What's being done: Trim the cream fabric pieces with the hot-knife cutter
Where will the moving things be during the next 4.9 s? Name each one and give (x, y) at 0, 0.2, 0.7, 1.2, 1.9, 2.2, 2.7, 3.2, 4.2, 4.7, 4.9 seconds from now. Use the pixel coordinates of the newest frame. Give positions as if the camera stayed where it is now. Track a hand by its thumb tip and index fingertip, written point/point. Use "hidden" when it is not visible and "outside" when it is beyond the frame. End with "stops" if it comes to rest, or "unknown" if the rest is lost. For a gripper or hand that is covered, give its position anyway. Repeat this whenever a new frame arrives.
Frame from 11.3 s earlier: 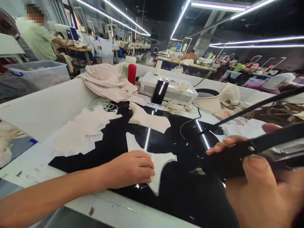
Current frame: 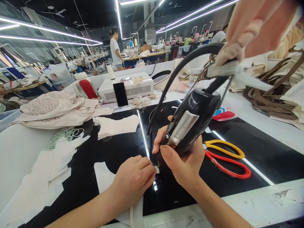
black hot-knife cutter: (188, 127) (188, 126) (190, 124) (188, 125) (190, 128) (191, 130) (198, 134) (207, 128) (199, 127) (196, 138) (196, 135)
cream fabric piece: (121, 193) (121, 192) (119, 191) (120, 191) (120, 191) (123, 190) (136, 185) (136, 189) (139, 188) stops
left hand: (155, 168)/(156, 170) (154, 169)/(156, 171) (153, 168)/(154, 170) (154, 167)/(155, 171) (156, 168)/(153, 172) (159, 170)/(157, 173) (148, 173)/(149, 176) (144, 177)/(150, 178) stops
right hand: (155, 143)/(170, 135) (155, 141)/(170, 133) (158, 140)/(171, 133) (158, 140)/(170, 133) (161, 143)/(174, 132) (162, 140)/(173, 133) (168, 146)/(180, 124) (174, 142)/(184, 120) (166, 139)/(178, 121) (167, 153)/(178, 129) (165, 149)/(175, 129)

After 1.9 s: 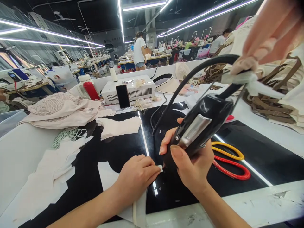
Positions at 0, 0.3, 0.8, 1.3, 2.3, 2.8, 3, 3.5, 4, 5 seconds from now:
black hot-knife cutter: (198, 129) (198, 131) (205, 135) (215, 128) (207, 127) (205, 138) (204, 134) (210, 138) (214, 151) (204, 156)
cream fabric piece: (124, 192) (127, 191) (140, 186) (140, 190) (143, 190) (143, 191) (143, 191) (143, 190) (140, 187) (144, 177)
left hand: (160, 169)/(157, 173) (163, 172)/(160, 174) (152, 174)/(153, 177) (148, 178)/(154, 179) (148, 178)/(155, 179) (149, 178)/(154, 179) (149, 178)/(154, 179) (148, 177)/(154, 179) (138, 193)/(146, 200) outside/(165, 188)
right hand: (169, 143)/(180, 132) (169, 140)/(179, 133) (175, 146)/(186, 125) (182, 142)/(191, 121) (173, 139)/(184, 122) (176, 152)/(185, 129) (173, 149)/(181, 129) (180, 147)/(191, 127) (179, 159)/(191, 134) unknown

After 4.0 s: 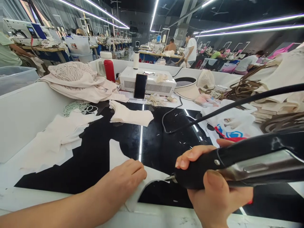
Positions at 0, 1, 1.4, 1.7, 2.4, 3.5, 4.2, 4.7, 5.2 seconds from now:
black hot-knife cutter: (245, 165) (231, 166) (226, 167) (214, 157) (207, 157) (204, 152) (217, 139) (241, 189) (238, 197)
cream fabric piece: (135, 174) (141, 166) (141, 164) (141, 163) (142, 164) (141, 164) (146, 172) (139, 173) (136, 177)
left hand: (132, 178)/(139, 186) (160, 225)/(159, 181) outside/(161, 183) outside/(162, 183) outside/(160, 182) (165, 227)/(160, 182) (129, 175)/(140, 177) (141, 185)/(138, 189) (158, 210)/(158, 210)

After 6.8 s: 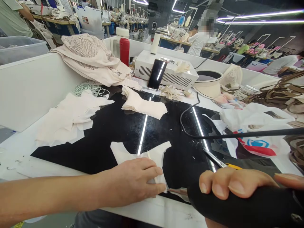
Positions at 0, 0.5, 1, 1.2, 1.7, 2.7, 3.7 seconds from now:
black hot-knife cutter: hidden (239, 189) (236, 180) (235, 176) (239, 180) (272, 184) outside
cream fabric piece: (144, 165) (144, 164) (144, 164) (143, 164) (143, 164) (145, 161) (143, 175)
left hand: (159, 190)/(164, 185) (159, 189)/(164, 187) (158, 193)/(164, 186) (159, 193)/(165, 186) (156, 193)/(164, 177) (150, 186)/(154, 171) (142, 187)/(152, 169)

